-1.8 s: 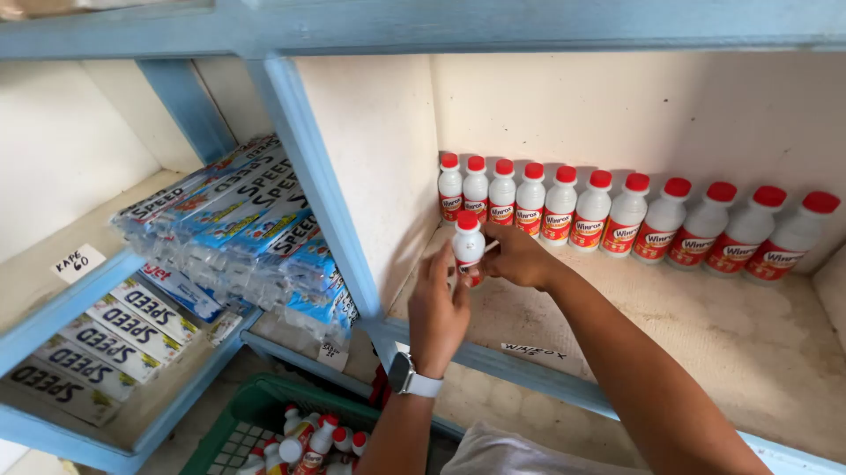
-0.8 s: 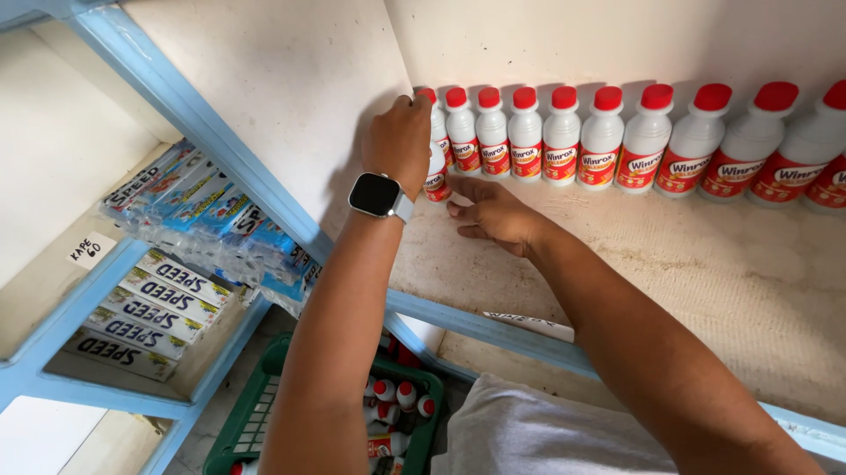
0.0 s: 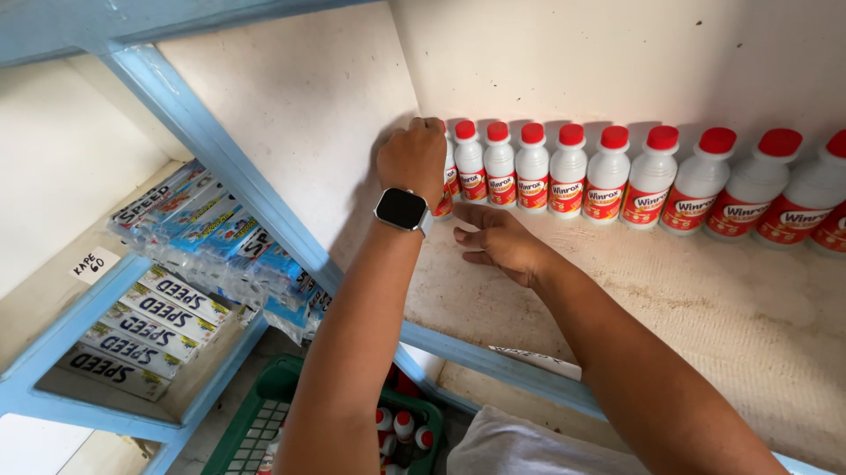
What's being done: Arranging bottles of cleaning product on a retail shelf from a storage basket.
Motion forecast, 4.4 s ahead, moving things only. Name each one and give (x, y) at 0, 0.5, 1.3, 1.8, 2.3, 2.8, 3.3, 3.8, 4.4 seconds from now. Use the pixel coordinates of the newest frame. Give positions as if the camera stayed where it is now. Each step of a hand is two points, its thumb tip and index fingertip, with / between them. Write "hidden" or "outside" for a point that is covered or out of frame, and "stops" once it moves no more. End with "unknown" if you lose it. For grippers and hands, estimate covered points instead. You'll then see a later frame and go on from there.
white Winrox bottle with red cap: hidden hidden hidden hidden outside (372, 442) (453, 264) (527, 241) (504, 237)
left hand: (429, 144)/(429, 137) (449, 400)/(455, 379) (354, 445)/(356, 426) (355, 432)/(339, 413) (357, 468)/(357, 446) (382, 457)/(370, 424) (472, 294)/(438, 238) (522, 247)/(508, 196) (487, 198)/(497, 202)
right hand: (459, 236)/(458, 206) (494, 191)/(498, 161) outside outside/(371, 463) (386, 466)/(385, 453) (380, 468)/(372, 417) (466, 294)/(463, 226) (530, 267)/(532, 221) (511, 265)/(508, 232)

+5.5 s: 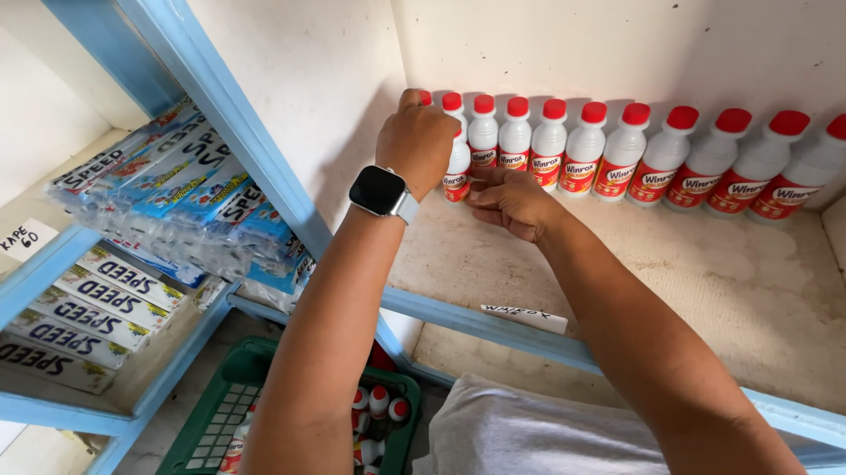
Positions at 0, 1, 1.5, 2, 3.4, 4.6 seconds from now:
white Winrox bottle with red cap: (456, 164) (455, 153) (459, 153) (469, 136) stops
white Winrox bottle with red cap: hidden hidden hidden hidden (349, 403) (516, 190)
left hand: (441, 134)/(443, 141) (438, 134)/(458, 119) (444, 140)/(455, 119) (366, 436)/(379, 408) (340, 430)/(343, 414) (525, 227)/(497, 196)
right hand: (472, 195)/(467, 173) (475, 208)/(464, 162) (476, 191)/(467, 161) (497, 252)/(505, 232) (390, 416)/(384, 400) (518, 224)/(525, 182)

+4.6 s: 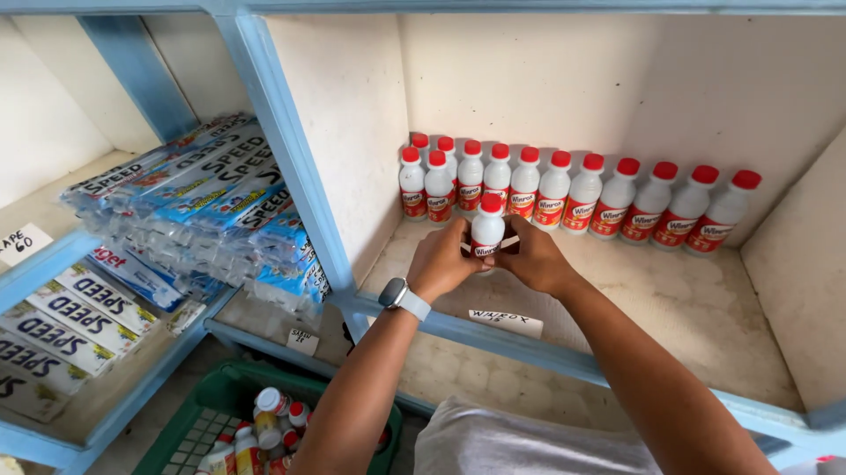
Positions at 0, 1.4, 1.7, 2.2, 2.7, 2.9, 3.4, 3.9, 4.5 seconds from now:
white Winrox bottle with red cap: (488, 228) (472, 188) (470, 183) (472, 178) (472, 177) (472, 177) (484, 165) stops
left hand: (495, 261)/(471, 232) (458, 229)/(462, 215) (459, 231)/(459, 211) (463, 230)/(460, 207) (465, 229)/(458, 206) (466, 229)/(460, 204) (467, 195)/(476, 178) (346, 428)/(351, 414) outside
right hand: (489, 258)/(495, 222) (499, 231)/(488, 201) (496, 234)/(485, 200) (497, 237)/(487, 195) (496, 239)/(483, 196) (495, 239)/(483, 195) (634, 209)/(691, 162) (384, 415)/(360, 395) (373, 460)/(359, 451)

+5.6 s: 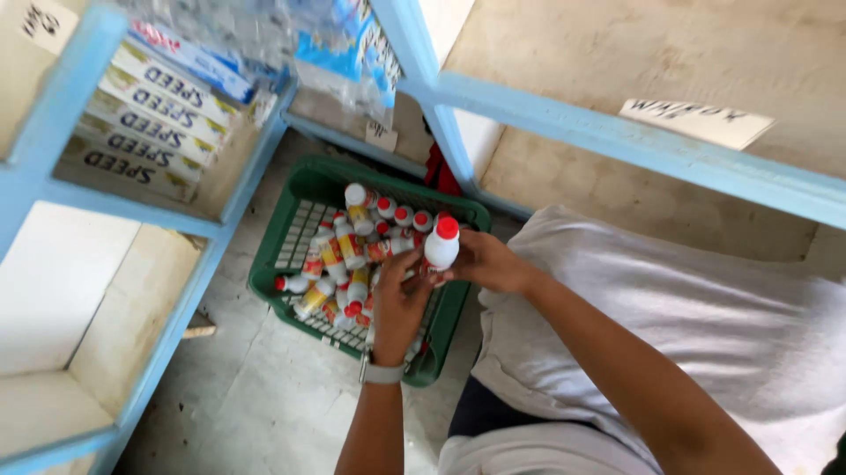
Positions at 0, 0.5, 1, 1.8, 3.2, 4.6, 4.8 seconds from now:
white Winrox bottle with red cap: (442, 248) (600, 14) outside outside outside stops
left hand: (437, 276)/(419, 249) (568, 81)/(538, 12) (662, 6)/outside outside outside outside outside
right hand: (445, 272)/(433, 248) (601, 83)/outside outside outside outside outside outside

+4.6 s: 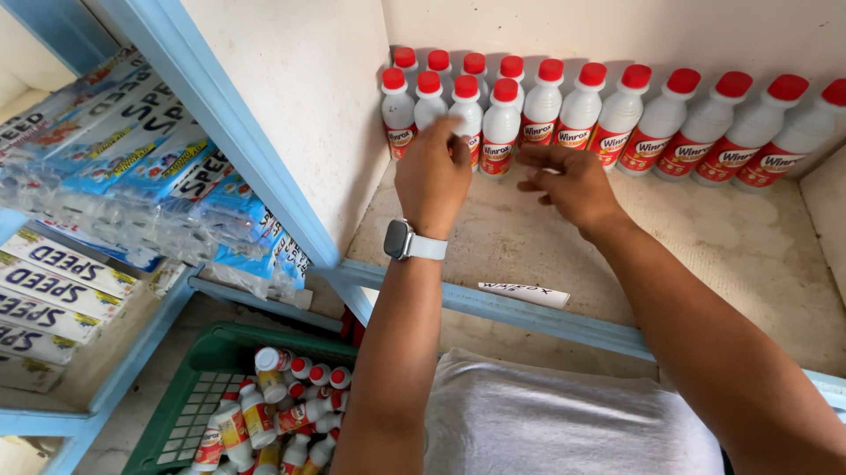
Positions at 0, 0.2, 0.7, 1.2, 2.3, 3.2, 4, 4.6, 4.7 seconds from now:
white Winrox bottle with red cap: hidden hidden hidden hidden hidden hidden (410, 409) (568, 181) (571, 171)
left hand: (462, 140)/(460, 119) (445, 160)/(449, 98) (451, 149)/(454, 100) (453, 142)/(456, 98) (340, 465)/(346, 448) (282, 455)/(279, 437) (431, 446)/(396, 381) (587, 217)/(576, 157) (579, 201)/(577, 145)
right hand: (530, 179)/(518, 157) (548, 161)/(540, 140) (532, 181)/(519, 146) (530, 184)/(521, 144) (385, 439)/(368, 426) (380, 435)/(367, 419) (422, 441)/(425, 373) (552, 224)/(571, 169) (555, 213)/(568, 159)

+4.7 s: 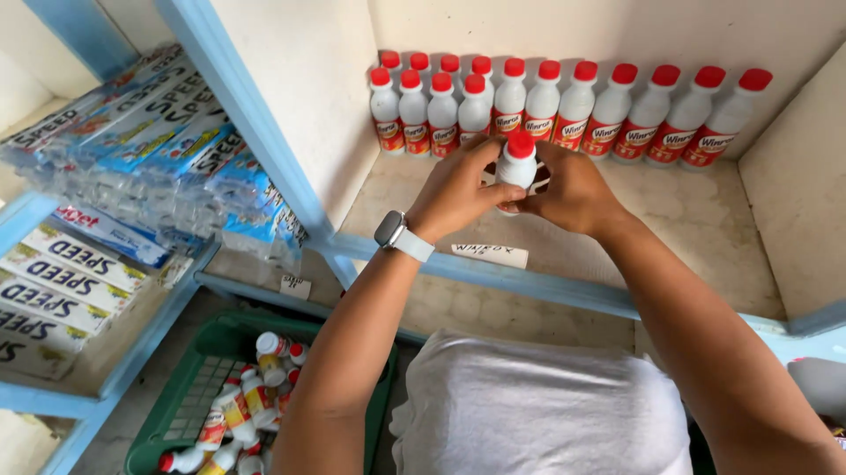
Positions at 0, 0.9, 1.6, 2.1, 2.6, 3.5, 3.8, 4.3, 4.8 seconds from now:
white Winrox bottle with red cap: (516, 169) (517, 137) (508, 118) (507, 114) (507, 110) (508, 108) (508, 108) (510, 107) hidden
left hand: (522, 194)/(517, 146) (500, 178)/(502, 169) (501, 169)/(497, 144) (499, 171)/(493, 140) (503, 171)/(491, 136) (507, 168)/(490, 132) (507, 169)/(491, 132) (482, 132)/(483, 116) (398, 281)/(400, 267)
right hand: (506, 207)/(515, 160) (532, 176)/(524, 153) (526, 162)/(520, 139) (526, 162)/(519, 131) (523, 162)/(519, 125) (522, 161)/(519, 123) (523, 162)/(520, 123) (539, 145)/(539, 114) unknown

